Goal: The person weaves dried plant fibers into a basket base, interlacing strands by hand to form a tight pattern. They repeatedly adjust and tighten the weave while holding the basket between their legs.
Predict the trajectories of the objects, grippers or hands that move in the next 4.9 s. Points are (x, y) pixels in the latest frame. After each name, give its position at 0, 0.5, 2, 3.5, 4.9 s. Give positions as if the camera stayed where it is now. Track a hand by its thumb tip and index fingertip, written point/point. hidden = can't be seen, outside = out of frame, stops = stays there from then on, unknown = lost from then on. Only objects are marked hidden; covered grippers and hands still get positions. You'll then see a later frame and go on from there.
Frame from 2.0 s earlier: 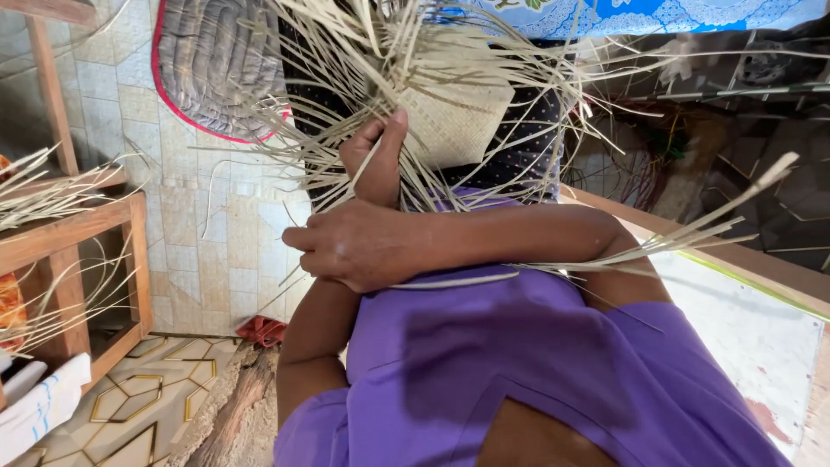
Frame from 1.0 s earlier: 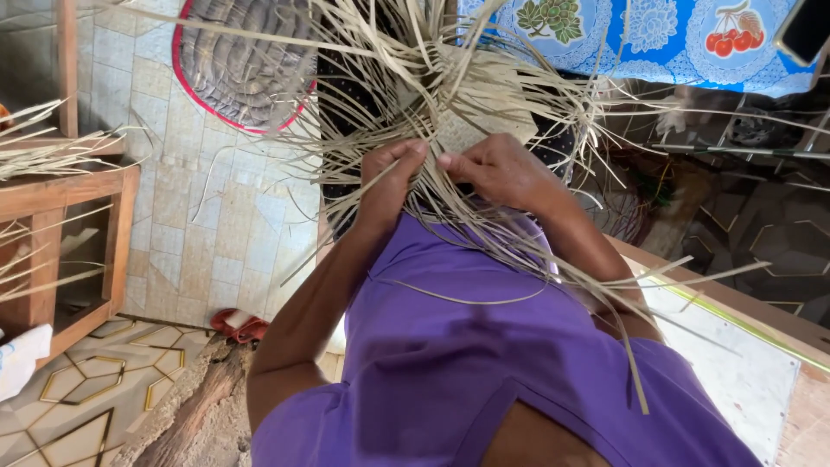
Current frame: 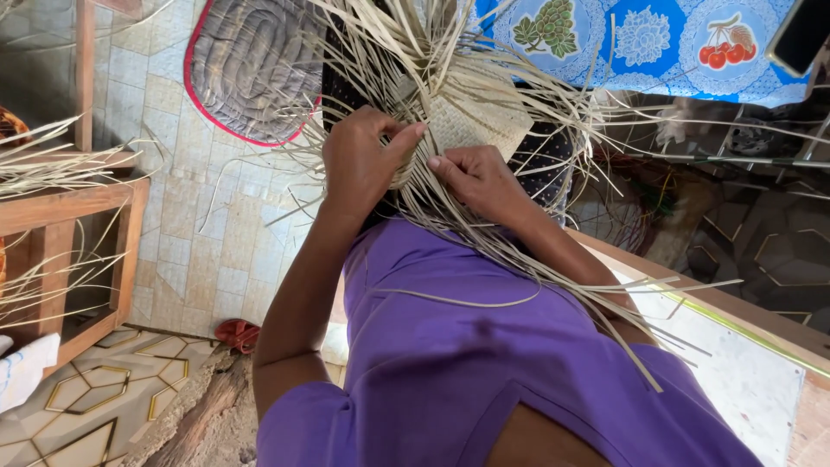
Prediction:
left hand: (421, 120)/(403, 138) (422, 136)/(422, 133) (398, 151)/(402, 165) (412, 158)/(411, 168) (410, 147)/(414, 164)
right hand: (428, 155)/(452, 191) (439, 148)/(444, 171) (421, 134)/(411, 130) (401, 131)/(407, 151) (443, 141)/(457, 151)

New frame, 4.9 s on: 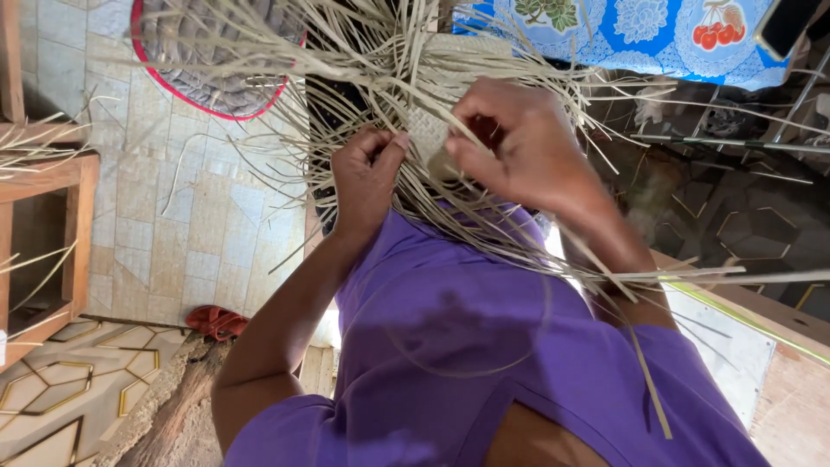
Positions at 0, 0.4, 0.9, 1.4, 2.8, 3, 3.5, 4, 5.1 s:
partly woven straw basket with loose strands: (447, 101) (448, 100) (446, 97) (445, 99) (440, 97) (437, 98) (446, 104) (536, 48) (487, 69)
left hand: (403, 135)/(407, 154) (414, 144)/(411, 157) (398, 126)/(399, 142) (405, 128)/(402, 141) (405, 117)/(391, 148) (408, 123)/(387, 149) (421, 135)/(402, 157) (477, 107)/(478, 110) (459, 107)/(445, 116)
right hand: (448, 134)/(461, 144) (416, 108)/(423, 130) (417, 143)/(438, 82) (412, 133)/(411, 119) (520, 45)/(512, 60) (487, 28)/(486, 24) (504, 45)/(455, 57) (562, 67)/(621, 49) (481, 146)/(477, 142)

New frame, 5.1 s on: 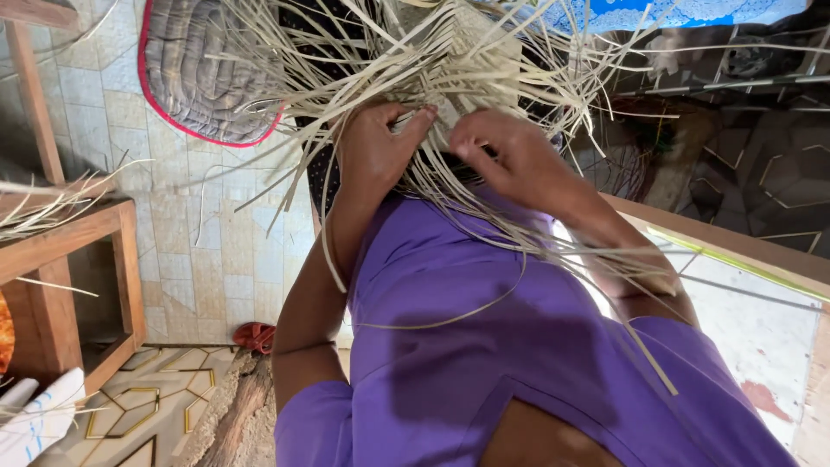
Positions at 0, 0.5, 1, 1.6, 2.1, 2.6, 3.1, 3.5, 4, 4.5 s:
partly woven straw basket with loose strands: (451, 67) (458, 70) (464, 70) (472, 90) (464, 86) (452, 80) (457, 80) (453, 76) stops
left hand: (429, 111)/(420, 121) (431, 104)/(420, 96) (429, 109)/(432, 115) (441, 119)/(439, 124) (430, 114)/(429, 118) (354, 185)/(370, 211) (445, 170)/(430, 198) (409, 97)/(395, 96) (406, 102)/(409, 110) (397, 113)/(408, 108)
right hand: (457, 147)/(454, 143) (439, 115)/(438, 112) (405, 126)/(415, 128) (288, 268)/(307, 267) (317, 285)/(281, 272) (426, 170)/(448, 172) (426, 120)/(437, 148) (427, 139)/(431, 154) (424, 121)/(424, 142) (421, 126)/(418, 145)

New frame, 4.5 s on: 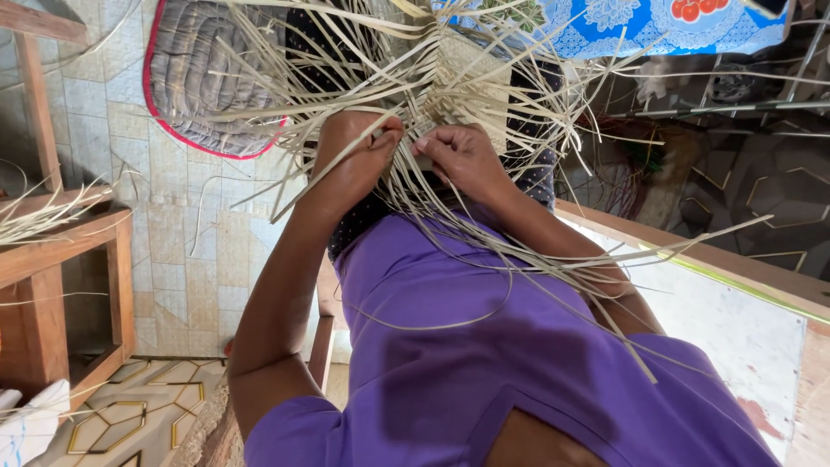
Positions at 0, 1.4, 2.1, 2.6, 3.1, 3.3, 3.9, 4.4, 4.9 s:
left hand: (394, 129)/(405, 125) (412, 147)/(413, 152) (407, 140)/(416, 146) (404, 141)/(409, 131) (401, 141)/(406, 151) (406, 133)/(418, 141) (411, 137)/(415, 143) (403, 133)/(404, 132) (410, 131)/(410, 129)
right hand: (418, 142)/(414, 160) (468, 159)/(478, 183) (423, 163)/(429, 169) (407, 122)/(411, 122) (396, 144)/(416, 153) (414, 184)/(427, 193) (426, 166)/(435, 169) (412, 129)/(408, 133) (406, 134)/(404, 130)

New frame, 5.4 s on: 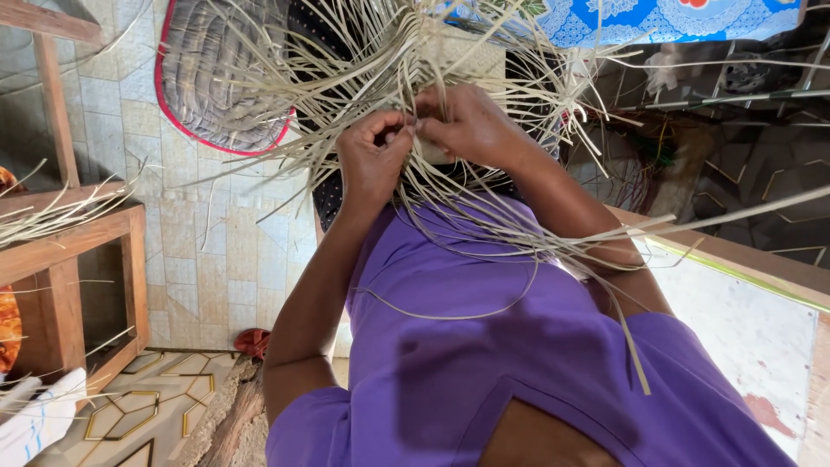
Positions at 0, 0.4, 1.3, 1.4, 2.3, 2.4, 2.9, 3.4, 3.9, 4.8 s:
left hand: (409, 127)/(416, 125) (408, 120)/(409, 138) (414, 122)/(415, 131) (414, 121)/(416, 138) (413, 119)/(407, 114) (412, 119)/(401, 107) (420, 109)/(422, 118) (420, 121)/(415, 139) (406, 121)/(422, 141) (411, 127)/(412, 132)
right hand: (415, 125)/(416, 134) (408, 106)/(410, 107) (678, 121)/(622, 196) (435, 168)/(421, 177) (416, 124)/(410, 106) (426, 120)/(435, 129) (404, 118)/(425, 128) (287, 257)/(291, 254) (335, 312)/(297, 300) (423, 150)/(446, 178)

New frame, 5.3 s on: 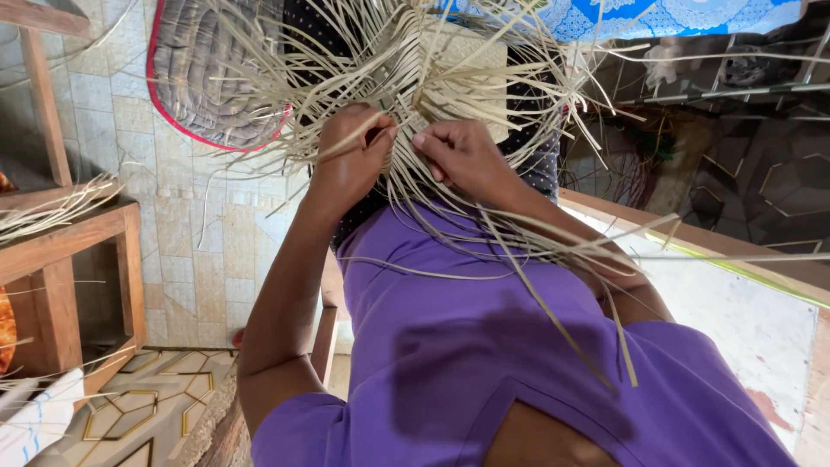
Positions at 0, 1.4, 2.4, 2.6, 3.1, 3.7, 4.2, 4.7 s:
left hand: (394, 128)/(396, 137) (405, 134)/(412, 139) (403, 132)/(409, 123) (403, 134)/(412, 119) (401, 117)/(404, 131) (405, 120)/(406, 135) (400, 117)/(403, 126) (403, 121)/(409, 118)
right hand: (414, 138)/(431, 174) (432, 138)/(437, 156) (410, 105)/(412, 104) (401, 110)/(403, 115) (410, 161)/(427, 164) (423, 145)/(435, 157) (401, 79)/(388, 74) (407, 117)/(410, 119)

